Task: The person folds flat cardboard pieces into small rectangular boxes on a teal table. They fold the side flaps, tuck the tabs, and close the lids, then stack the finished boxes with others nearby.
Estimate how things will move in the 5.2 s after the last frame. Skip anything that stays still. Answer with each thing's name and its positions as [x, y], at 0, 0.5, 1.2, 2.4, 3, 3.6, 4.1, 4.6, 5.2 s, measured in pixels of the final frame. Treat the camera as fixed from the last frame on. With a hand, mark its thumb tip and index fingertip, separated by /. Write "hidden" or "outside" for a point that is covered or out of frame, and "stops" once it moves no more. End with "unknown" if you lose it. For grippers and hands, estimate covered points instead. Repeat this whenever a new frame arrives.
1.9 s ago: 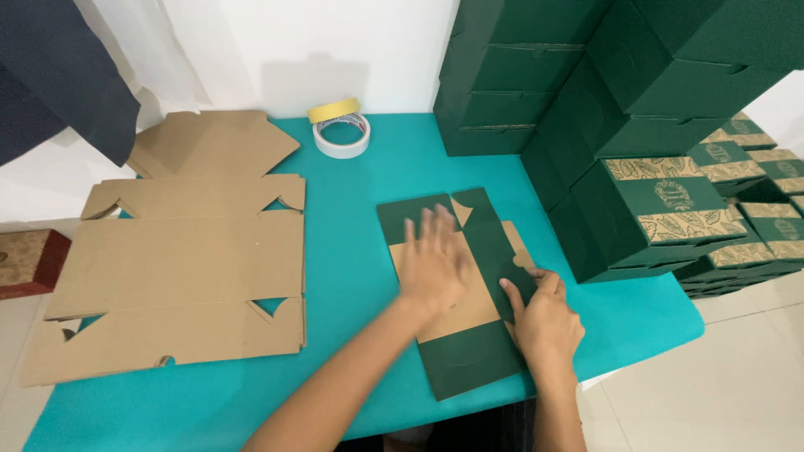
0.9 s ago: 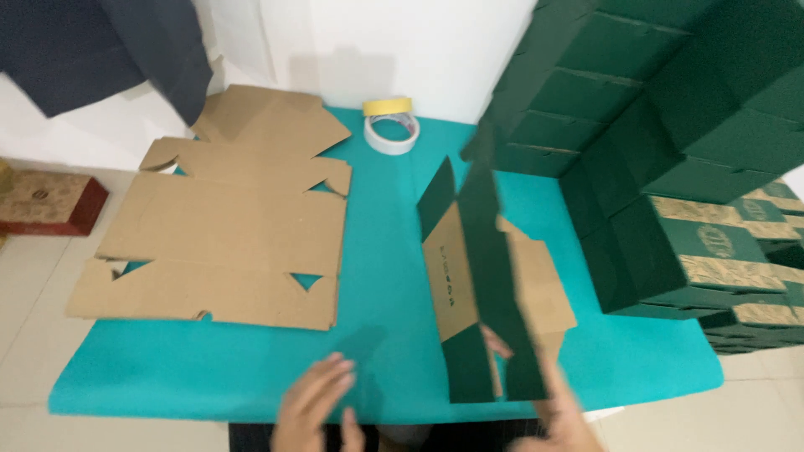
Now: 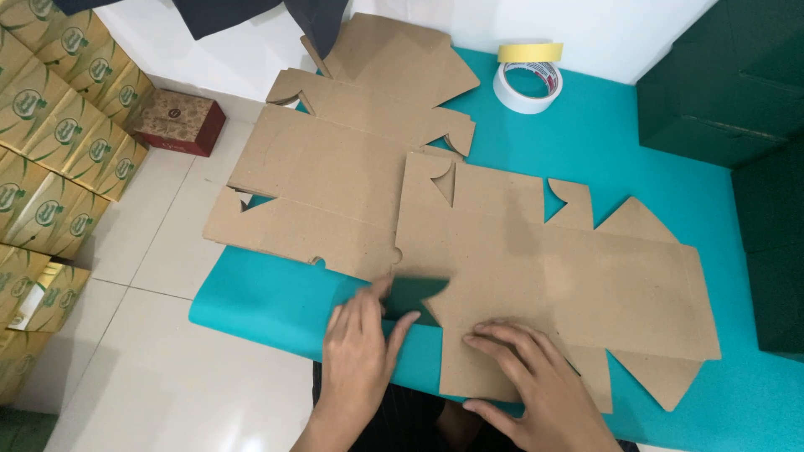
green and brown folding cardboard box: [543, 279] [544, 282] [543, 286] [546, 270] [541, 271] [529, 290] [528, 287] [520, 294] [517, 290]
left hand: [418, 314]/[391, 285] [427, 365]/[438, 323] [478, 399]/[442, 330] [463, 302]/[442, 271] [552, 374]/[548, 314] [544, 422]/[552, 358] [556, 429]/[549, 362] [601, 451]/[603, 368] [596, 446]/[614, 375]
right hand: [463, 402]/[464, 337] [466, 404]/[466, 341] [522, 427]/[532, 347] [520, 324]/[586, 280] [548, 431]/[574, 332] [577, 354]/[600, 324] [593, 359]/[650, 315] [668, 413]/[650, 381] [622, 356]/[681, 333]

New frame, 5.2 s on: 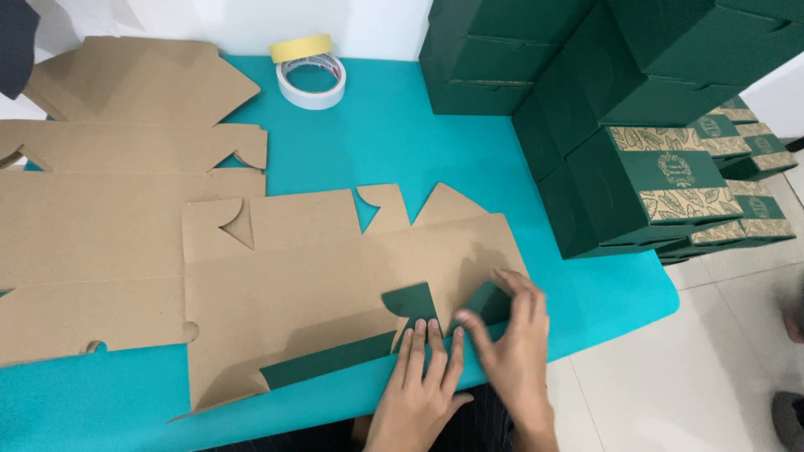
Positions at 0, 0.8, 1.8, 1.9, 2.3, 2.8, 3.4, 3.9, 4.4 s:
left hand: [471, 399]/[460, 332] [513, 386]/[497, 315] [511, 384]/[503, 310] [510, 382]/[502, 307] [496, 399]/[503, 333] [486, 402]/[471, 317] [484, 401]/[471, 318] [480, 402]/[469, 317] unknown
right hand: [459, 313]/[497, 274] [500, 299]/[536, 252] [487, 292]/[498, 240] [492, 309]/[500, 256] [549, 299]/[536, 269] [446, 245]/[422, 182] [449, 247]/[441, 230] [435, 266]/[435, 222] [451, 229]/[452, 218]

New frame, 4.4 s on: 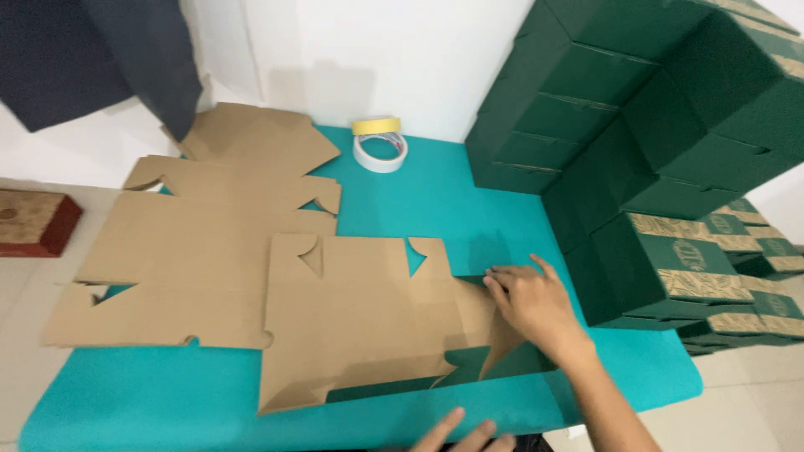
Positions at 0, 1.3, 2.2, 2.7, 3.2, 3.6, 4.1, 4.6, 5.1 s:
green and brown folding cardboard box: [400, 319] [398, 328] [397, 325] [401, 335] [416, 334] [412, 327] [415, 330] stops
right hand: [488, 284]/[488, 276] [446, 304]/[435, 277] [425, 293]/[397, 213] [419, 289]/[397, 280] [402, 311]/[390, 287] [400, 317]/[392, 286] [399, 317]/[393, 288] [396, 318]/[389, 287] [518, 407]/[511, 393]

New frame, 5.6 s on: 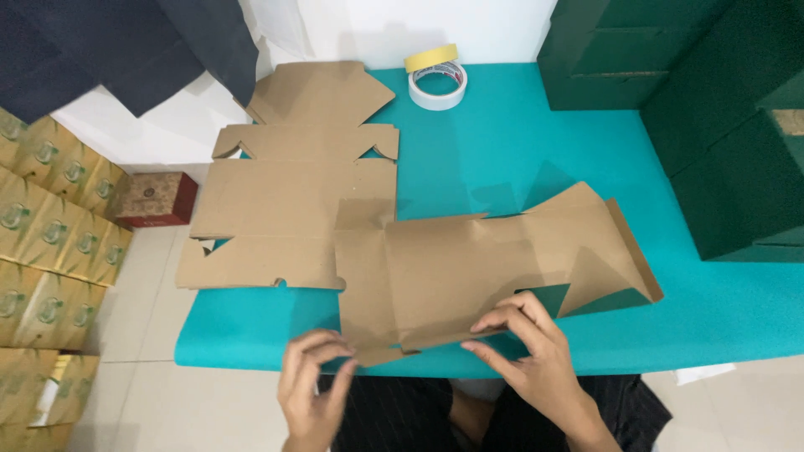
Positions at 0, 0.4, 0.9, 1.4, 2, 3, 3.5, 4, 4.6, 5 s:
green and brown folding cardboard box: [492, 271] [497, 270] [500, 265] [501, 265] [503, 264] [520, 271] [528, 272] [541, 281] [550, 263] [548, 258]
left hand: [353, 357]/[349, 350] [407, 355]/[397, 351] [402, 355]/[394, 356] [405, 353]/[398, 354] [404, 352]/[407, 350] [430, 364]/[438, 347] [424, 334]/[424, 335] [455, 330]/[440, 336] [469, 342]/[467, 347] [468, 341]/[467, 352]
right hand: [470, 340]/[478, 331] [465, 341]/[466, 335] [472, 335]/[473, 332] [473, 336]/[466, 333] [476, 333]/[464, 335] [483, 348]/[467, 324] [557, 385]/[546, 389] [580, 361]/[566, 361] [544, 330]/[526, 324] [552, 337]/[518, 322]

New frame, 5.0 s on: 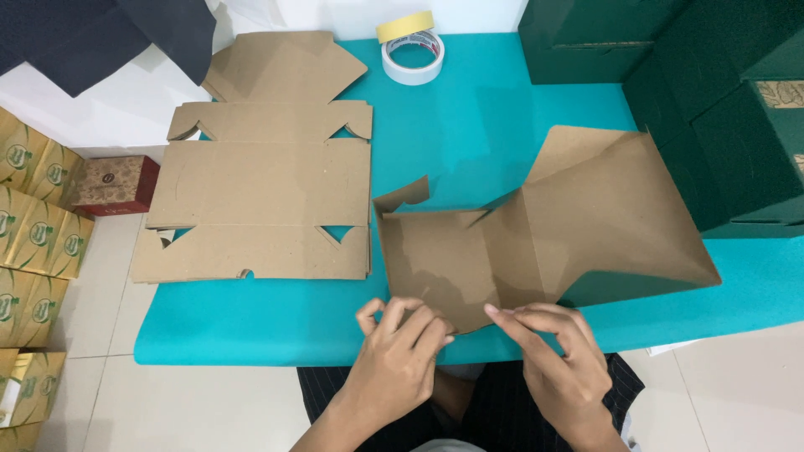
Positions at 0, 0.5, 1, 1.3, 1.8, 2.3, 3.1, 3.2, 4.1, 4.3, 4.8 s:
green and brown folding cardboard box: [525, 241] [513, 236] [514, 227] [494, 235] [473, 223] [475, 225] [483, 238] [471, 241] [449, 241] stops
left hand: [442, 329]/[441, 340] [451, 333]/[442, 335] [351, 333]/[359, 309] [405, 326]/[415, 313] [490, 287]/[489, 261] [493, 301]/[479, 287] [482, 303]/[488, 304] [479, 305]/[482, 306] [459, 300]/[471, 313] [461, 311]/[474, 320] [450, 321]/[477, 324]
right hand: [527, 325]/[493, 309] [475, 340]/[465, 322] [560, 271]/[550, 259] [540, 207]/[527, 218] [542, 347]/[541, 321] [551, 335]/[558, 336] [550, 333]/[569, 338] [547, 331]/[566, 334] [547, 325]/[566, 328] [549, 323]/[569, 324] [546, 327]/[548, 330]

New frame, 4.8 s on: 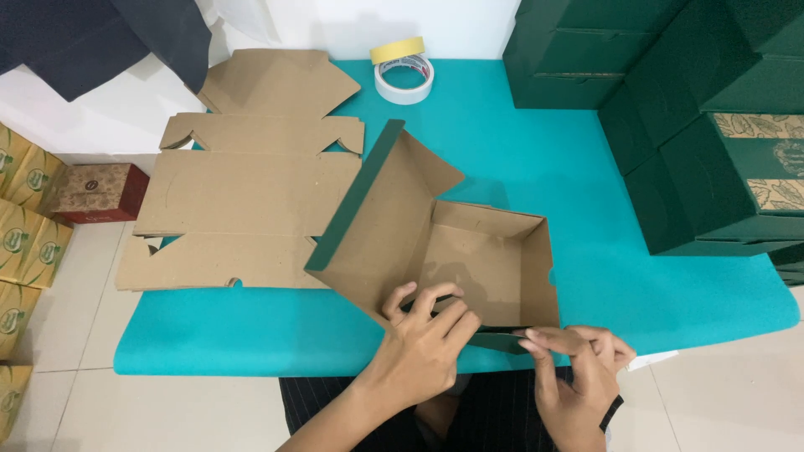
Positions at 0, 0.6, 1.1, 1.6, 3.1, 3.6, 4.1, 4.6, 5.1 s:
green and brown folding cardboard box: [440, 251] [426, 246] [407, 258] [422, 253] [453, 238] [452, 235] [452, 247] stops
left hand: [437, 329]/[462, 332] [443, 334]/[456, 286] [355, 341]/[375, 340] [411, 343]/[427, 331] [437, 363]/[397, 300] [404, 302]/[377, 245] [397, 301]/[379, 246] [341, 250]/[325, 193] [401, 270]/[380, 216]
right hand: [528, 335]/[530, 338] [498, 335]/[495, 324] [496, 326]/[503, 316] [469, 333]/[474, 339] [555, 254]/[535, 226] [524, 327]/[527, 277] [518, 326]/[502, 257] [541, 260]/[563, 204] [518, 274]/[534, 224]

